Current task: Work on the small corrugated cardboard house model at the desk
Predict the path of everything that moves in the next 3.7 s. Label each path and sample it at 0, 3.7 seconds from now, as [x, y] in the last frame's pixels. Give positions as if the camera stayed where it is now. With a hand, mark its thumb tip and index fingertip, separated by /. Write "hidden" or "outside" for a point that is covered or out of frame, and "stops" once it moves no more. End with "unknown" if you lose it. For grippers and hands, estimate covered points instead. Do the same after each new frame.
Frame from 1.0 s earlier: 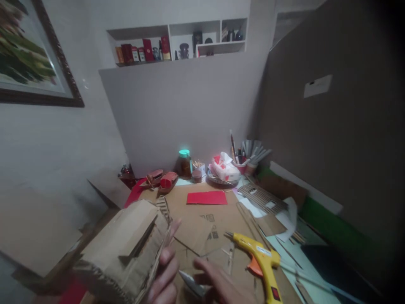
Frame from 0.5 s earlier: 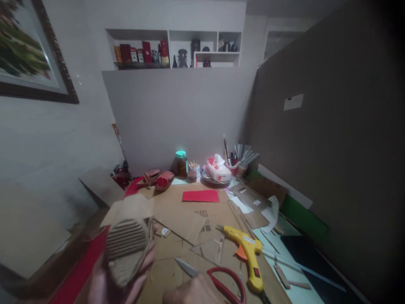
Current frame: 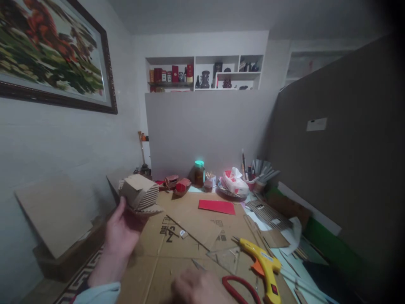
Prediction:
small corrugated cardboard house model: [140, 195] [194, 211]
right hand: [174, 288]/[175, 280] [214, 222]/[212, 224]

